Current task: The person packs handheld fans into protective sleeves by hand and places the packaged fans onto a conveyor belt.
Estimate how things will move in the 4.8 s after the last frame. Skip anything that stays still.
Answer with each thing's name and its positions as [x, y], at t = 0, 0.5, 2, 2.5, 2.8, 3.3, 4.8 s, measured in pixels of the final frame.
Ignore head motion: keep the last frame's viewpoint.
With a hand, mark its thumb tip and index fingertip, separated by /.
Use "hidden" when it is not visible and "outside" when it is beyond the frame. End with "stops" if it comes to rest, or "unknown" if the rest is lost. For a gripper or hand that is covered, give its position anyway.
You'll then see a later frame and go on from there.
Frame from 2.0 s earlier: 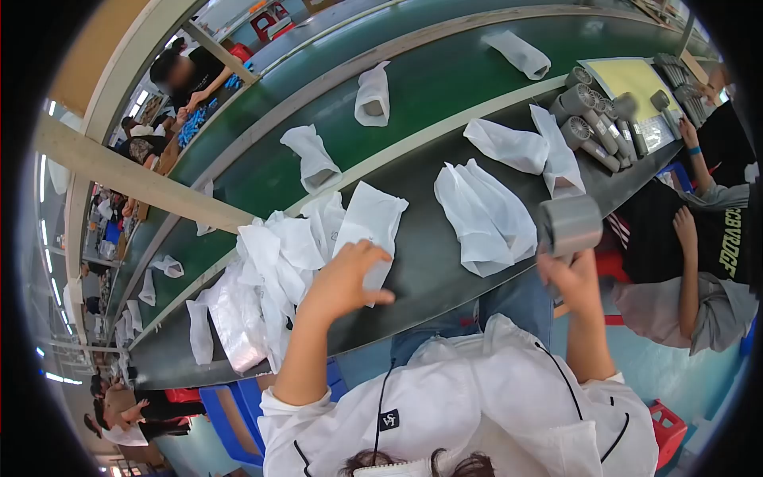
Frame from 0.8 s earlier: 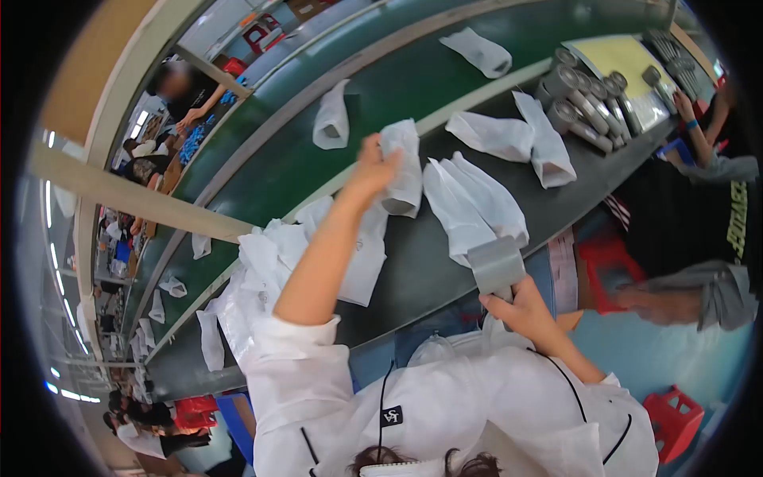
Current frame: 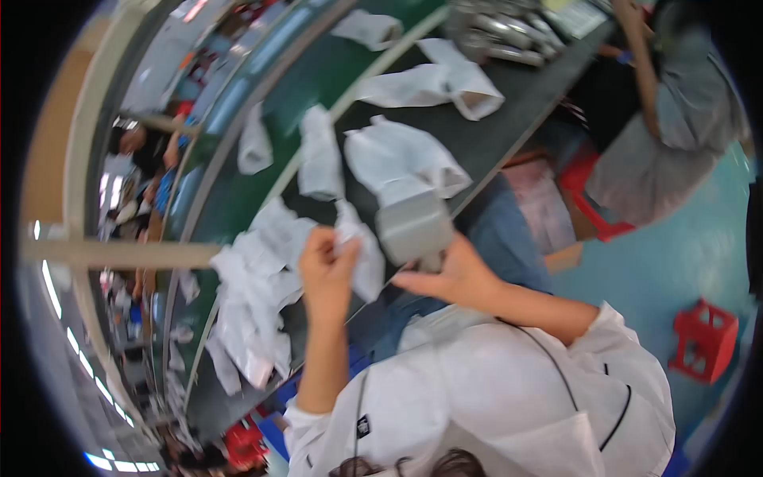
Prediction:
grey handheld fan: [417, 236] [408, 168] [332, 252] [301, 235] [303, 243] [295, 261] [324, 252]
white protective sleeve: [359, 250] [276, 278] [244, 339] [196, 318] [185, 339] [193, 321] [282, 247]
left hand: [357, 240]/[342, 245] [343, 246]/[335, 255] [291, 247]/[302, 251] [317, 283]/[283, 241] [305, 272]/[270, 224] [278, 265]/[261, 232] [339, 253]/[312, 246]
right hand: [398, 280]/[399, 247] [386, 213]/[392, 187] [297, 258]/[287, 230] [305, 278]/[281, 236] [295, 275]/[273, 245] [324, 256]/[294, 238] [342, 264]/[349, 257]

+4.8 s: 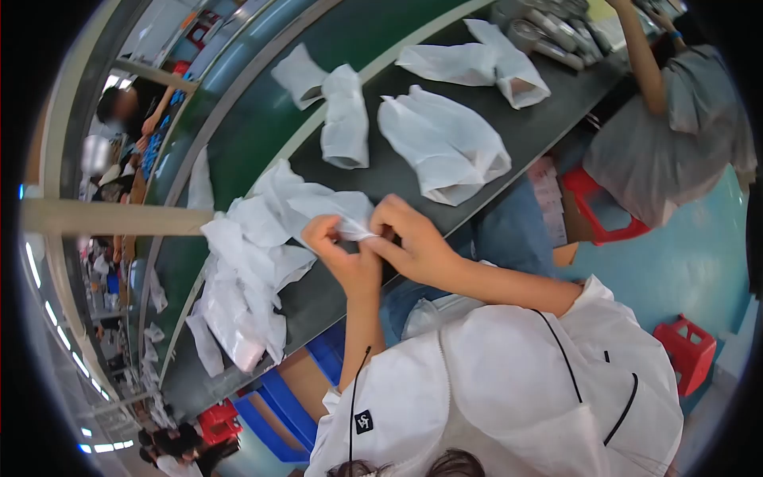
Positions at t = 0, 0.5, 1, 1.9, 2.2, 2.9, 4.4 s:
grey handheld fan: [349, 227] [333, 239] [342, 206] [340, 191] [345, 192] outside [275, 65]
white protective sleeve: [343, 215] [328, 226] [333, 202] [334, 189] [336, 218] outside [276, 63]
fan in white sleeve: [345, 118] [345, 118] [345, 118] [345, 118] [345, 118] [350, 112] [325, 156]
white protective sleeve: hidden hidden hidden [281, 199] [281, 199] [281, 199] [306, 220]
left hand: [364, 229]/[336, 218] [321, 235]/[326, 223] [314, 206]/[318, 207] [294, 191]/[309, 208] [302, 164]/[308, 187] [365, 139]/[331, 113] [333, 243]/[328, 244]
right hand: [372, 242]/[381, 235] [369, 268]/[381, 256] [372, 238]/[357, 172] [355, 245]/[320, 171] [356, 232]/[301, 161] [383, 8]/outside [573, 145]/[527, 83]

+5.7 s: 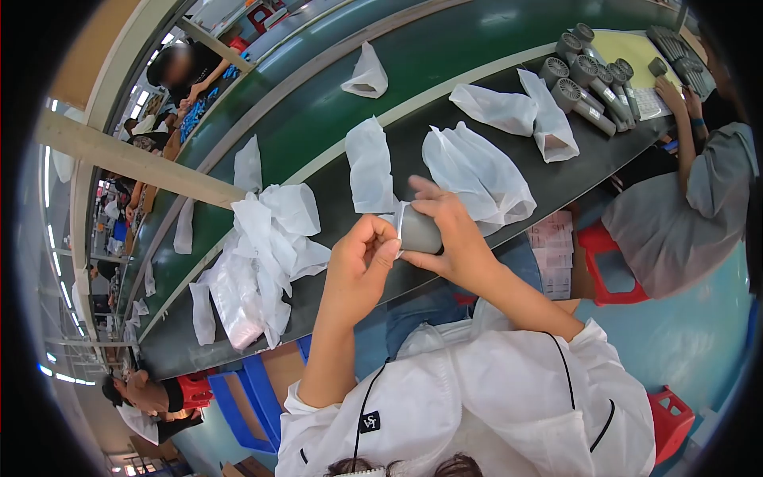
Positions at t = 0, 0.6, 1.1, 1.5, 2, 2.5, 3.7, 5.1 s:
grey handheld fan: [417, 228] [415, 230] [391, 230] [392, 245] [438, 215] [429, 30] [273, 121] [273, 121]
white protective sleeve: [395, 224] [397, 243] [386, 251] [388, 260] [433, 219] [420, 31] [274, 118] [274, 118]
grey handheld fan: hidden hidden hidden hidden hidden hidden [567, 51] [351, 180]
white protective sleeve: [293, 209] [293, 209] [293, 209] [293, 209] [293, 209] [293, 209] [293, 209] [310, 198]
left hand: [399, 244]/[395, 246] [417, 278]/[393, 209] [418, 255]/[374, 211] [413, 270]/[380, 222] [434, 283]/[432, 249] [367, 198]/[341, 173] [353, 235]/[342, 213] [296, 181]/[285, 161]
right hand: [405, 252]/[419, 203] [403, 263]/[407, 197] [401, 257]/[412, 246] [413, 240]/[424, 243] [412, 206]/[416, 160] [442, 31]/[446, 32] [572, 41]/[563, 17] [360, 196]/[363, 158]

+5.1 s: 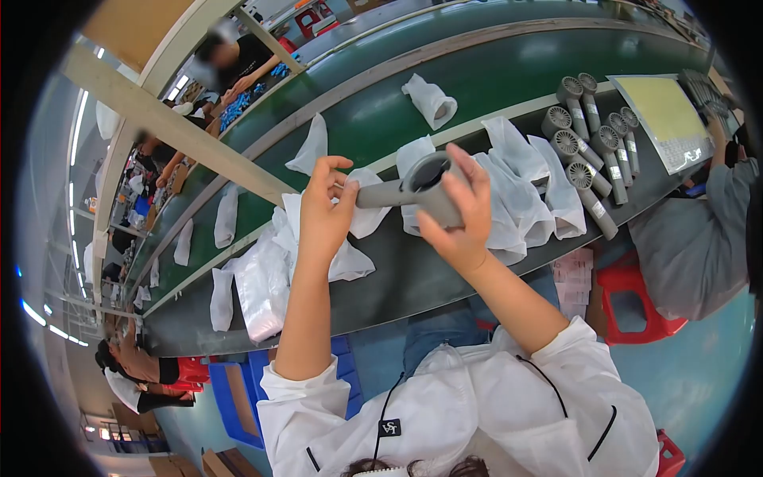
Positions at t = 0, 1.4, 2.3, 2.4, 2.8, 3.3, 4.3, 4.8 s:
grey handheld fan: [420, 191] [405, 196] [378, 184] [375, 190] [390, 180] [385, 177] [448, 70] [438, 80]
white protective sleeve: [365, 203] [386, 188] [366, 168] [360, 169] [376, 174] [387, 172] [445, 67] [437, 78]
left hand: [356, 185]/[349, 164] [382, 197]/[393, 192] [378, 211]/[308, 128] [383, 234]/[361, 156] [393, 200]/[373, 173] [387, 202]/[368, 169] [307, 221]/[283, 201] [265, 203]/[264, 202]
right hand: [422, 207]/[439, 173] [414, 228]/[398, 182] [370, 153]/[375, 147] [361, 156]/[363, 150] [402, 180]/[394, 153] [408, 156]/[409, 137] [448, 83]/[451, 54] [615, 159]/[625, 148]

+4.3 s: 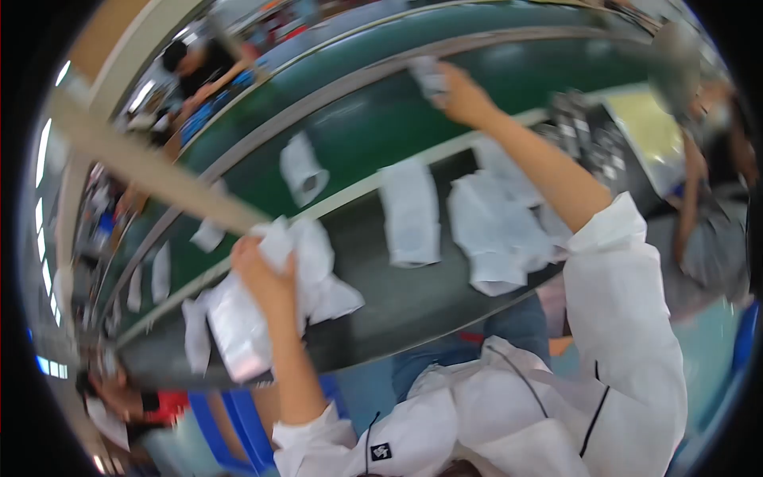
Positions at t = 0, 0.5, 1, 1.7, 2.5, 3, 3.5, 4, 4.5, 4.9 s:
grey handheld fan: [432, 80] [254, 173] stops
white protective sleeve: [428, 76] [254, 171] stops
grey handheld fan: [600, 161] [599, 173] [616, 151] [519, 241] [431, 265] [412, 263] [389, 268] [389, 280] stops
white protective sleeve: [274, 250] [275, 257] [359, 227] [414, 218] [391, 251] [401, 221] [402, 230] [390, 238] [375, 234] [388, 238]
left hand: [285, 256]/[258, 237] [240, 249]/[239, 246] [310, 193]/[299, 192] [369, 195]/[361, 190] [383, 255]/[389, 257] [417, 281]/[392, 273] [377, 300]/[358, 267] [390, 302]/[358, 276] [394, 297]/[368, 278] [393, 292]/[371, 271]
right hand: [436, 97]/[440, 64] [605, 178]/[615, 166] [614, 155]/[616, 140] [469, 269]/[548, 194] [422, 268]/[425, 239] [426, 259]/[422, 234] [426, 262]/[427, 252] [427, 275]/[431, 268] [414, 276]/[420, 268] [425, 310]/[419, 293]

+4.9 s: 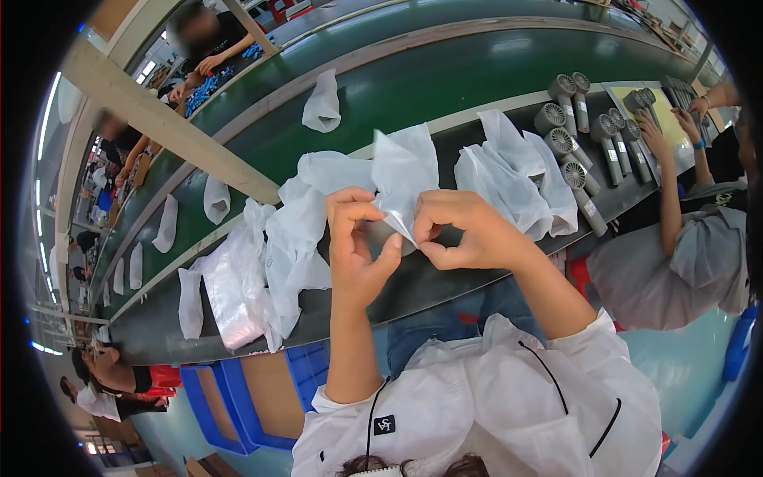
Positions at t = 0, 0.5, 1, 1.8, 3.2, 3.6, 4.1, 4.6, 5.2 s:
fan in white sleeve: [414, 153] [414, 153] [414, 153] [414, 153] [414, 153] [414, 153] [401, 149] [465, 38] [482, 34]
grey handheld fan: [391, 233] [415, 211] [422, 205] [413, 207] [434, 190] [470, 50] [383, 60] stops
white protective sleeve: [396, 185] [398, 190] [410, 192] [402, 235] [427, 204] [462, 49] [380, 58] stops
white protective sleeve: [334, 172] [334, 172] [334, 172] [334, 172] [334, 172] [334, 172] [334, 172] [336, 160] [352, 188]
left hand: [398, 241]/[377, 216] [395, 206]/[384, 195] [400, 213]/[394, 214] [394, 213]/[363, 184] [423, 234]/[405, 182] [432, 176]/[400, 129] [412, 174]/[390, 138] [375, 155]/[353, 127] [378, 190]/[373, 173]
right hand: [429, 261]/[424, 241] [417, 243]/[427, 174] [414, 224]/[437, 169] [408, 185]/[422, 164] [438, 214]/[422, 166] [467, 48]/[485, 45] [414, 190]/[415, 155] [484, 54]/[491, 41] [499, 130]/[504, 111]

